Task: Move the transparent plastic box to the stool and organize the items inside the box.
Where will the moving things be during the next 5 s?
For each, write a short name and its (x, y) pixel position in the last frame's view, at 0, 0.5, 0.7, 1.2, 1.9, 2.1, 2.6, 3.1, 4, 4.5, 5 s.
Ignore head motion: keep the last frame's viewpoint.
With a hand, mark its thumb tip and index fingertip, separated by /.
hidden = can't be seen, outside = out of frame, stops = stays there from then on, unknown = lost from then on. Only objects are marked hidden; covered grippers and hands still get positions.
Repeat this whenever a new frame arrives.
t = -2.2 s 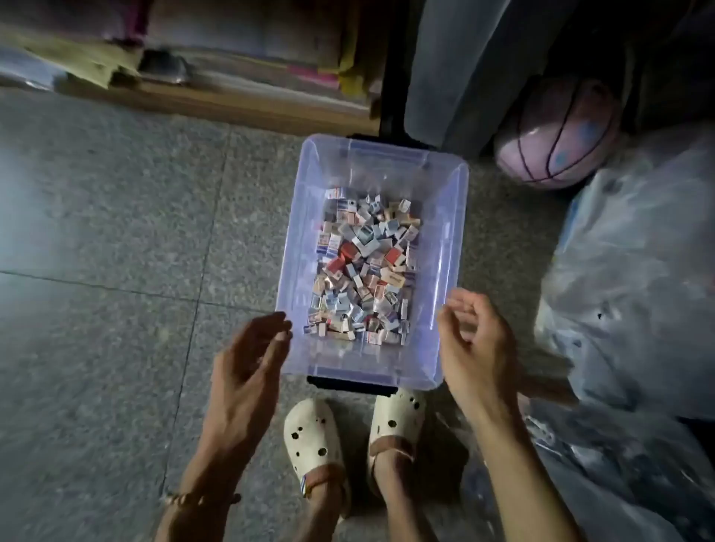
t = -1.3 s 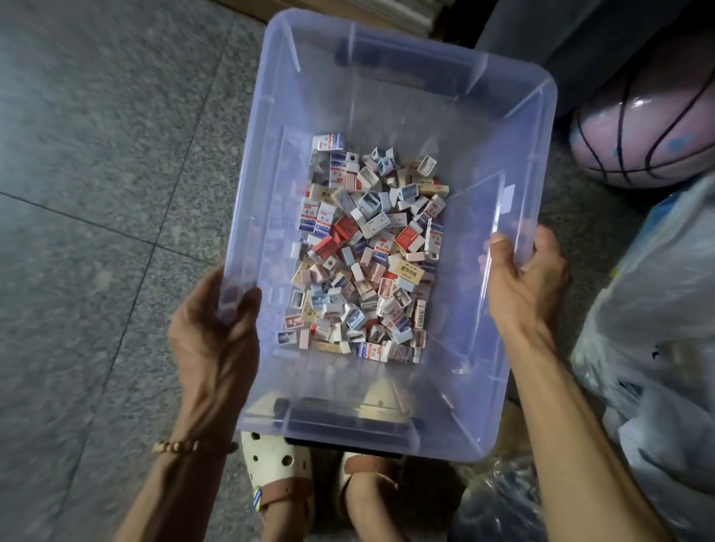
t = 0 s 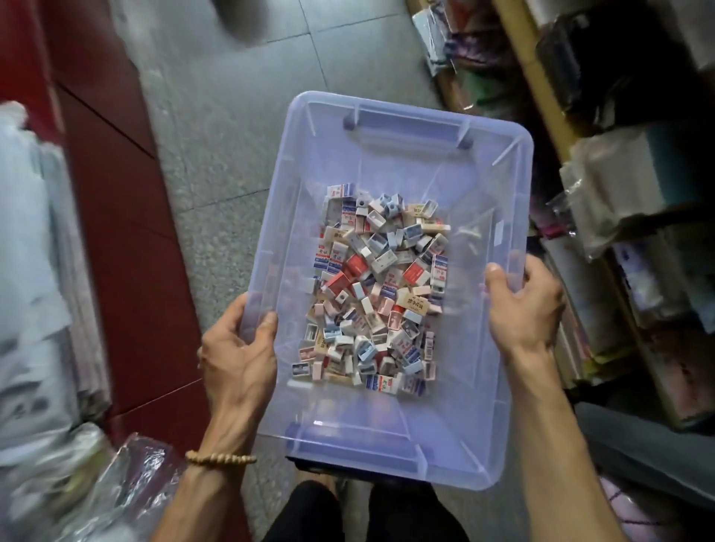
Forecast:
translucent purple plastic box: (385, 291) (358, 56) outside outside outside outside outside outside outside outside outside
left hand: (274, 308)/(263, 290) (260, 97)/(238, 73) (252, 11)/(232, 5) outside outside outside outside outside outside outside outside
right hand: (494, 261)/(496, 268) outside outside outside outside outside outside outside outside outside outside

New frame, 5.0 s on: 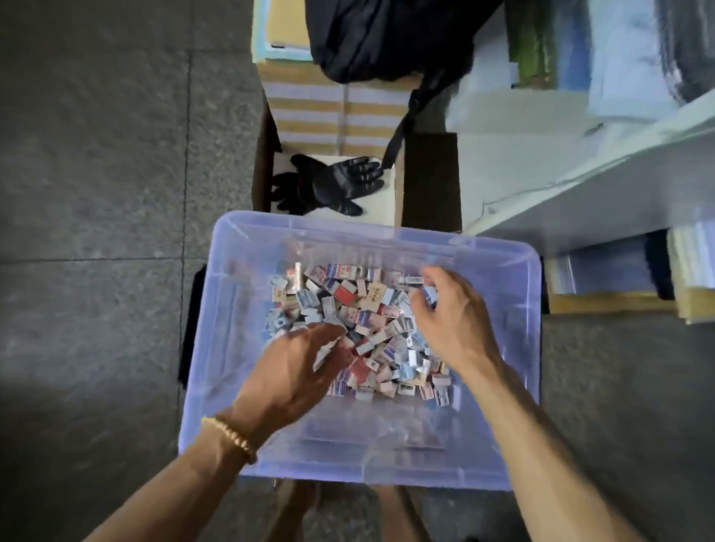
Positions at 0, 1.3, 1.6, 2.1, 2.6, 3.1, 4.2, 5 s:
left hand: (347, 346)/(346, 334) (336, 312)/(323, 281) (329, 324)/(326, 302) (326, 342)/(316, 318) (322, 343)/(329, 316) (333, 366)/(329, 326) (318, 298)/(313, 298) (323, 319)/(325, 281)
right hand: (415, 292)/(419, 274) (356, 317)/(357, 284) (370, 321)/(372, 306) (344, 328)/(349, 300) (337, 327)/(340, 315) (391, 376)/(396, 363) (370, 307)/(361, 304) (352, 309)/(349, 286)

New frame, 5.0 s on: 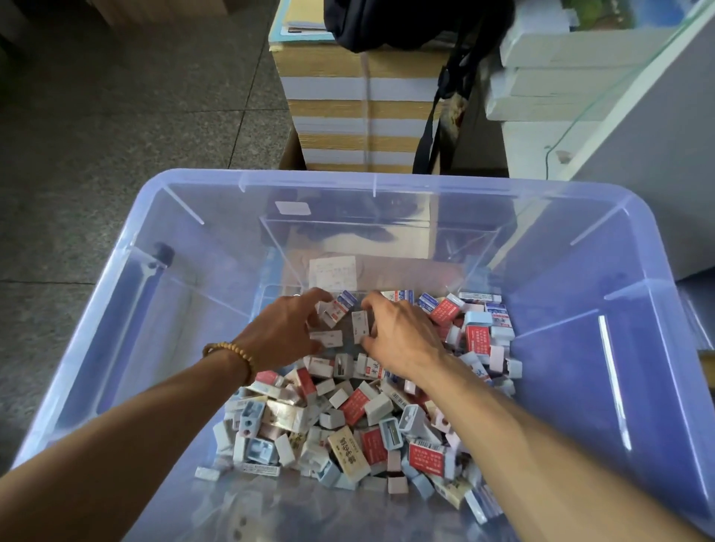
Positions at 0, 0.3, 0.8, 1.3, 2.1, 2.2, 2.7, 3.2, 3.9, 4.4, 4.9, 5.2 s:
blue-striped white eraser: (338, 307) (338, 307) (332, 313) (325, 316) hidden hidden hidden hidden (278, 302) stops
small white eraser: (360, 326) (361, 320) (347, 313) (341, 315) hidden hidden hidden hidden hidden hidden (292, 305) (292, 305)
small white eraser: (326, 338) (309, 318) (316, 316) hidden hidden hidden (261, 303) stops
blue-striped white eraser: hidden hidden hidden hidden (349, 322) (335, 321) (339, 321) (329, 316) hidden hidden (326, 309) (326, 309)
beige eraser: hidden hidden hidden hidden hidden hidden (370, 362) (335, 323) (333, 320) (331, 322) (330, 329) (330, 329)
beige eraser: hidden hidden hidden hidden hidden hidden (386, 361) (351, 314) (350, 320) (350, 328) stops
beige eraser: hidden hidden hidden hidden hidden hidden hidden hidden hidden hidden (392, 359) (386, 318)
small white eraser: hidden hidden hidden hidden hidden hidden hidden hidden hidden hidden (359, 369) (359, 335)
left hand: (325, 346)/(331, 296) (297, 301)/(301, 282) (333, 325)/(339, 289) (330, 332)/(333, 298) (323, 326)/(328, 293) (325, 330)/(327, 294) (343, 338)/(345, 309) (330, 322)/(337, 298) (342, 334)/(342, 313) (350, 327)/(350, 303) (354, 365)/(366, 353) (361, 330)/(355, 326)
right hand: (364, 336)/(362, 304) (362, 327)/(357, 288) (374, 313)/(370, 297) (352, 326)/(346, 320) (353, 311)/(354, 310) (347, 304)/(346, 302) (412, 367)/(387, 339) (357, 321)/(366, 309) (375, 323)/(379, 304) (384, 344)/(376, 330) (403, 357)/(398, 357) (394, 307)/(396, 299)

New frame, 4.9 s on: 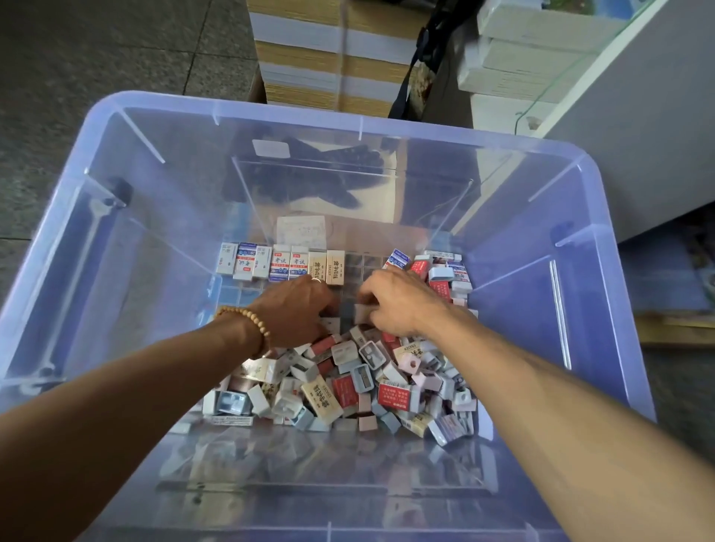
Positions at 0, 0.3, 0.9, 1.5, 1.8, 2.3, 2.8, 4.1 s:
beige eraser: (364, 313) (358, 276) stops
red-sleeved eraser: hidden hidden hidden (374, 268) (336, 265) (270, 259) (242, 260) (221, 259)
small white eraser: (330, 325) (331, 291) (320, 267) (320, 268) (266, 287) (226, 339) (231, 337) (261, 299)
left hand: (325, 321)/(336, 310) (334, 287)/(327, 282) (327, 277)/(314, 247) (326, 280)/(320, 249) (278, 307)/(278, 266) (236, 365)/(225, 322) (244, 355)/(233, 316) (265, 331)/(252, 281)
right hand: (373, 312)/(369, 312) (365, 266)/(366, 260) (378, 284)/(379, 273) (365, 270)/(370, 261) (341, 266)/(328, 259) (263, 278)/(270, 251) (250, 276)/(254, 269) (261, 319)/(260, 281)

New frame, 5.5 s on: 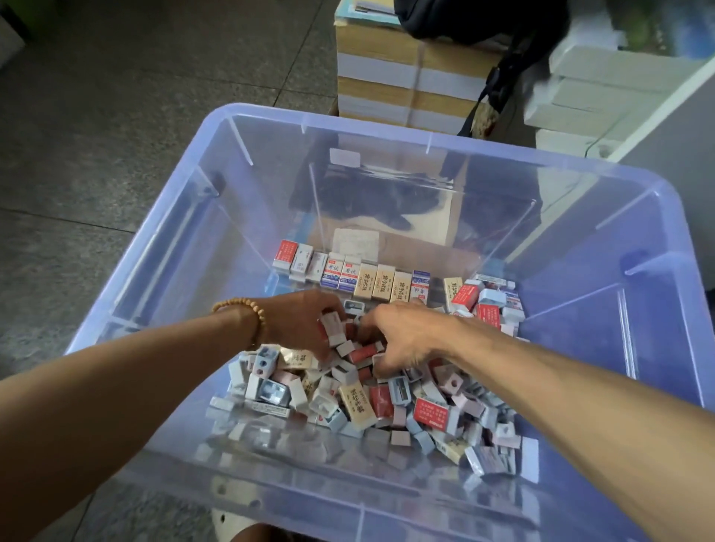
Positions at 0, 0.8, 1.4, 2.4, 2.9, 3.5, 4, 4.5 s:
red and cream eraser: (364, 352) (373, 345) (366, 282) (316, 262) stops
red and cream eraser: hidden (342, 331) (333, 336) (319, 292) (337, 274) (333, 266) stops
red-sleeved eraser: (332, 329) hidden hidden (302, 326) (318, 317) (337, 301) (349, 274) (350, 264)
left hand: (329, 360)/(343, 324) (334, 363)/(353, 333) (333, 357)/(339, 337) (323, 300)/(325, 308) (337, 303)/(339, 305) (341, 320)/(333, 305) (335, 280)/(341, 257) (331, 272)/(330, 253)
right hand: (378, 368)/(364, 335) (377, 357)/(373, 352) (367, 287)/(367, 298) (323, 303)/(326, 299) (339, 263)/(342, 268) (335, 299)/(337, 299) (354, 271)/(360, 263) (360, 280)/(352, 266)

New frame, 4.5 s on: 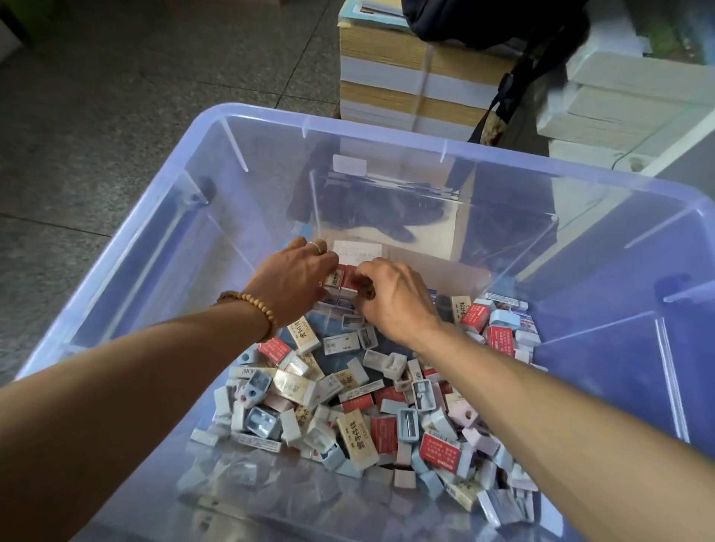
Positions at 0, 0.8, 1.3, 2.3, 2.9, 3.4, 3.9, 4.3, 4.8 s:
red and cream eraser: hidden hidden (419, 338) (371, 289) stops
small white eraser: hidden hidden (353, 365) (341, 307) (388, 290) stops
beige eraser: hidden hidden (411, 380) (411, 380) (411, 380) (411, 380) (411, 378) (413, 351) (414, 330)
left hand: (330, 288)/(329, 268) (349, 368)/(368, 340) (349, 374)/(364, 354) (339, 315)/(339, 293) (365, 304)/(377, 274) (355, 295)/(367, 274) (353, 389)/(368, 363) (342, 389)/(357, 361) (351, 397)/(361, 370)
right hand: (361, 297)/(352, 282) (413, 390)/(411, 368) (406, 321)/(410, 313) (382, 290)/(377, 288) (393, 289)/(397, 293) (388, 308)/(388, 278) (414, 388)/(404, 368) (414, 355)/(407, 338) (414, 333)/(411, 317)

